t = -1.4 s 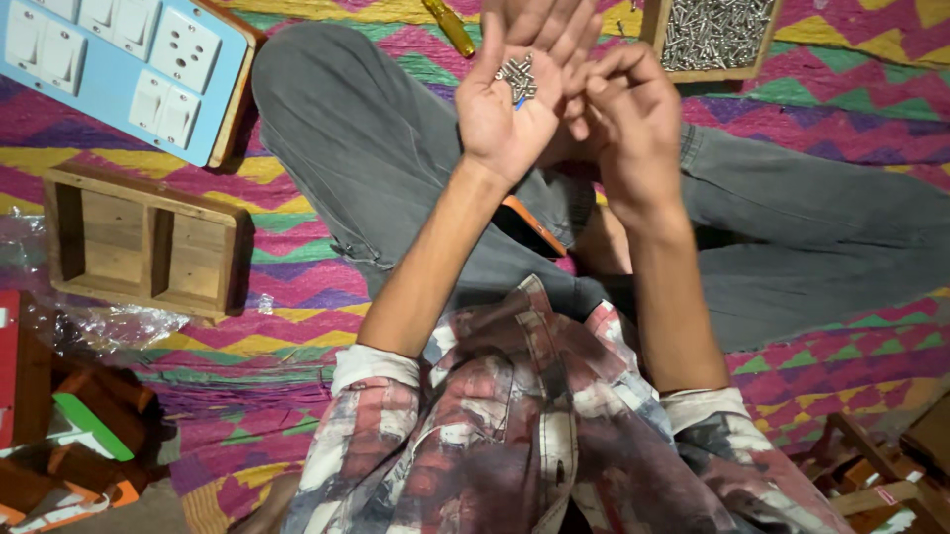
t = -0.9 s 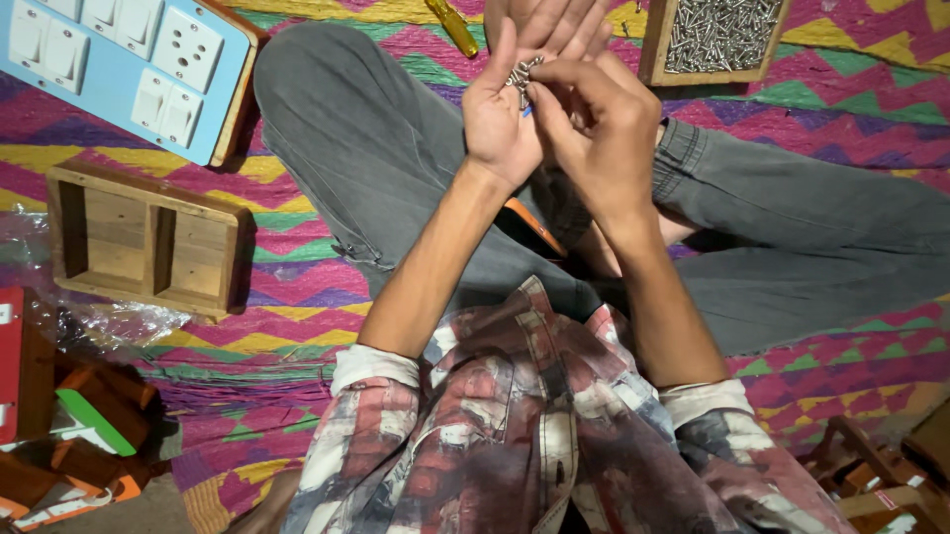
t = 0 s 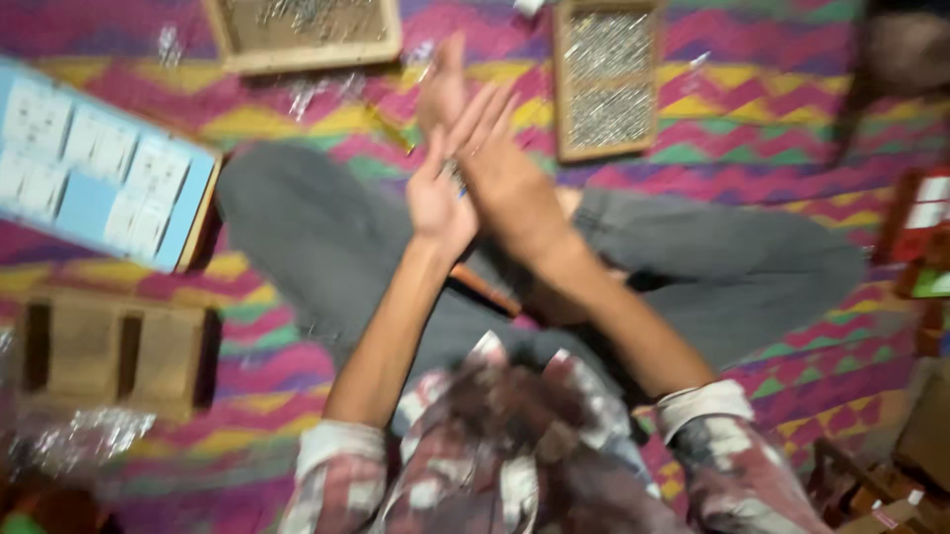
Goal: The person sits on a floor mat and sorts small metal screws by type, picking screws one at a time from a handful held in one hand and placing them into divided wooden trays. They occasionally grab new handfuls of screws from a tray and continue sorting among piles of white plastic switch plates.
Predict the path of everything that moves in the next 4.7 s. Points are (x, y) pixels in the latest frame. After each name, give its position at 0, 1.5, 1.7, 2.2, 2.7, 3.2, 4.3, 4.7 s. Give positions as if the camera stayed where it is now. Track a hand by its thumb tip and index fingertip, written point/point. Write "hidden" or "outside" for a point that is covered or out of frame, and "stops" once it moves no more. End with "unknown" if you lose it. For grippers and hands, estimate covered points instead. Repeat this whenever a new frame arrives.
handful of small metal screws: (453, 172) (459, 165) (460, 168) (461, 166) (467, 149) (456, 165) (456, 149) (438, 125)
left hand: (435, 125)/(493, 92) (442, 120)/(493, 85) (445, 120)/(498, 86) (442, 120)/(494, 88) (430, 115)/(493, 81) (435, 109)/(496, 82) (432, 95)/(473, 69) (407, 70)/(456, 50)
right hand: (475, 182)/(459, 148) (486, 155)/(479, 142) (469, 161)/(471, 140) (505, 149)/(503, 142) (453, 177)/(448, 151) (467, 158)/(472, 147) (464, 181)/(455, 157) outside/(676, 5)

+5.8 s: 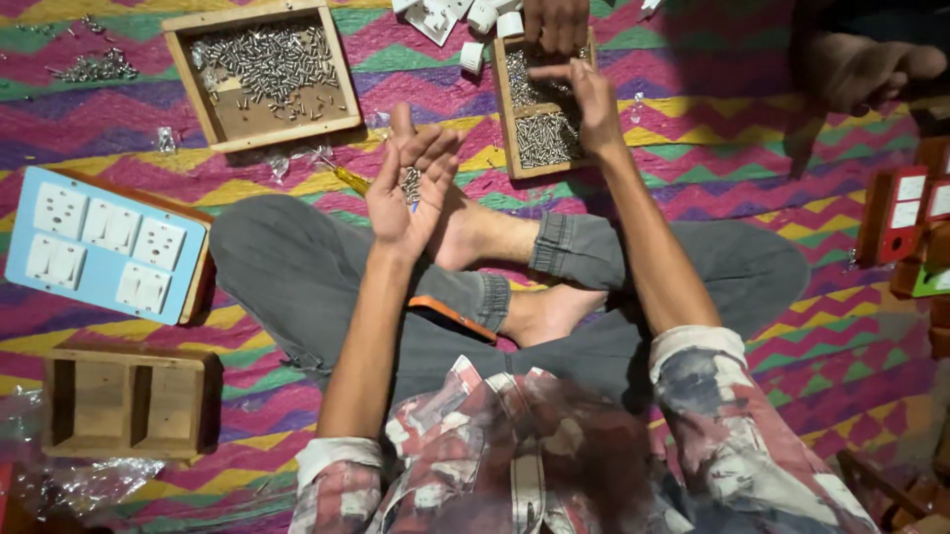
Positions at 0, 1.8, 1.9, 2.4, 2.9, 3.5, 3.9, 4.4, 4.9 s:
handful of small metal screws: (411, 185) outside (484, 66) (423, 181) (415, 190) (423, 193) (423, 189) hidden hidden
left hand: (387, 138)/(435, 121) outside outside (361, 135)/(426, 96) (360, 154)/(426, 114) (366, 155)/(426, 121) (369, 148)/(428, 109) (369, 152)/(425, 110) (371, 147)/(409, 101)
right hand: (567, 55)/(526, 61) (532, 117)/(540, 116) (542, 108)/(545, 105) (477, 175)/(471, 164) (428, 185)/(423, 173) (473, 164)/(461, 154) (426, 181)/(433, 161) (407, 179)/(417, 166) (419, 166)/(423, 157)

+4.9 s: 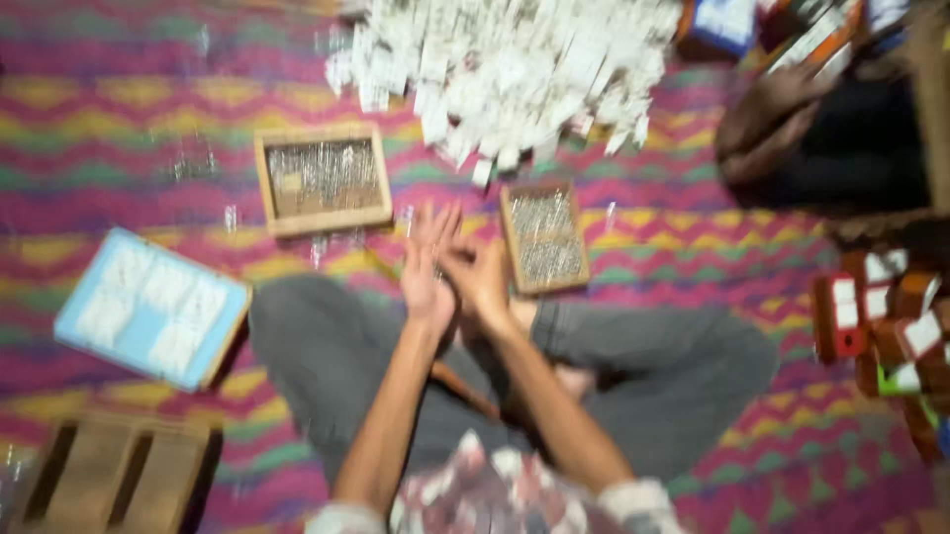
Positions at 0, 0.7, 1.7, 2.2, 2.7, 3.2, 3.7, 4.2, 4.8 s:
left hand: (401, 235)/(433, 204) (402, 234)/(437, 211) (396, 231)/(432, 215) (396, 232)/(433, 217) (399, 230)/(435, 214) (399, 250)/(439, 233) stops
right hand: (437, 254)/(440, 247) (619, 153)/(604, 147) (548, 245)/(548, 265) (569, 240)/(550, 241) (567, 245)/(551, 241) (624, 243)/(576, 217) (628, 244)/(568, 220) (638, 236)/(564, 215) (634, 235)/(559, 216)

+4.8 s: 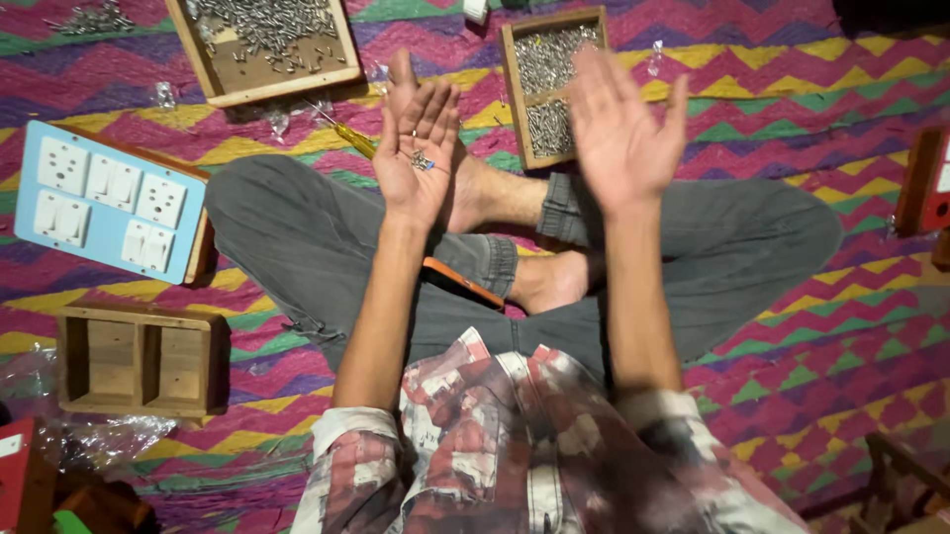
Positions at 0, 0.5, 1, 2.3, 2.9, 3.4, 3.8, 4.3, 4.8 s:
handful of small metal screws: (422, 160) (415, 167) (424, 162) (428, 161) (429, 160) (431, 160) (433, 135) (423, 127) (557, 56)
left hand: (381, 105)/(430, 82) (374, 115)/(419, 93) (384, 113)/(437, 90) (382, 126)/(435, 110) (383, 126)/(436, 111) (389, 119)/(441, 106) (398, 77)/(441, 53) (396, 55)/(448, 38) outside
right hand: (679, 76)/(577, 52) (356, 430)/(335, 411) unknown

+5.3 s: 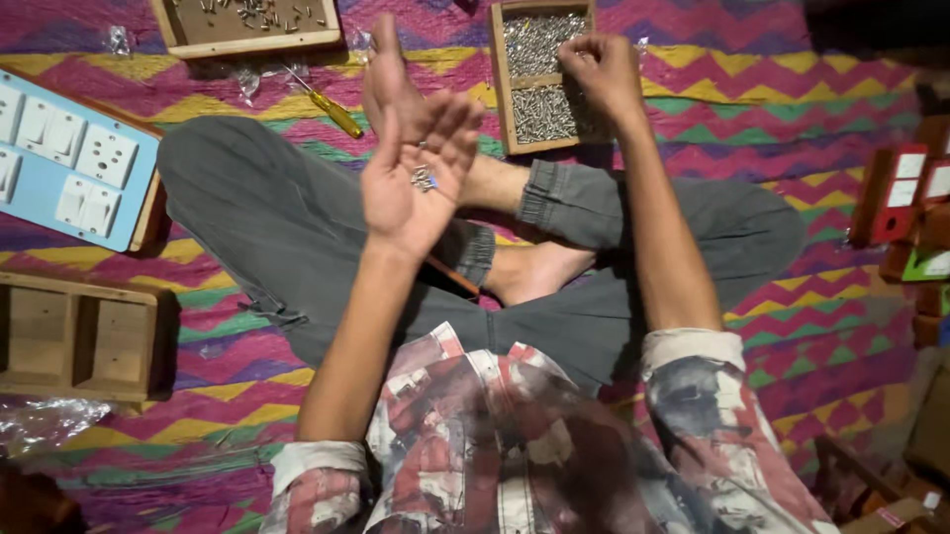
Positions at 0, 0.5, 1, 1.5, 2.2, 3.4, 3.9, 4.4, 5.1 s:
handful of small metal screws: (423, 178) (392, 168) (397, 169) stops
left hand: (386, 109)/(442, 96) (355, 111)/(407, 95) (364, 110)/(421, 94) (365, 111)/(422, 96) (372, 108)/(428, 94) (371, 108)/(426, 95) stops
right hand: (557, 46)/(559, 45) (546, 66)/(552, 52) (546, 53)/(567, 55) (583, 40)/(596, 60) (547, 70)/(564, 60) unknown

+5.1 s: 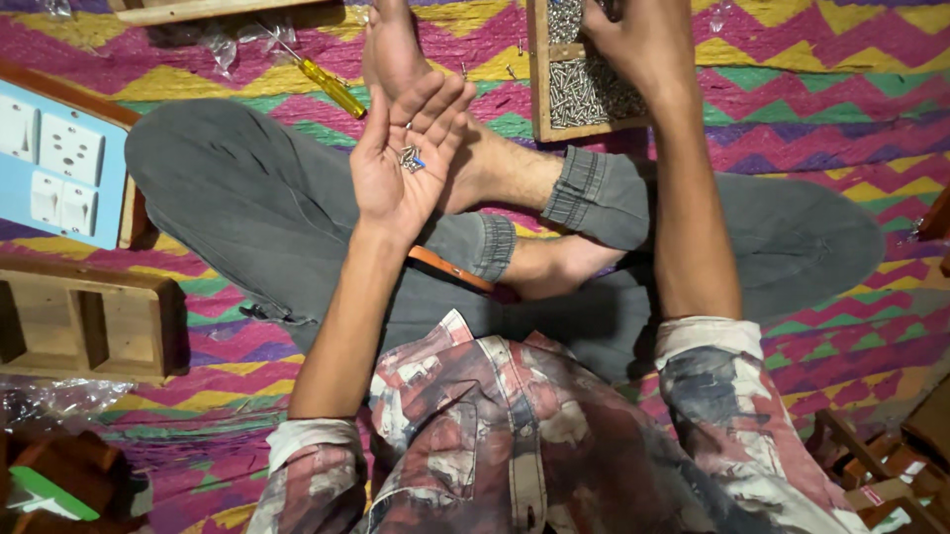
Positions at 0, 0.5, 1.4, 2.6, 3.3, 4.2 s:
left hand: (372, 91)/(435, 78) (367, 97)/(429, 84) (344, 114)/(415, 115) stops
right hand: (591, 2)/outside outside/(716, 11) (659, 23)/(639, 0) outside/(688, 20) (597, 18)/(585, 15) (627, 27)/(601, 20)

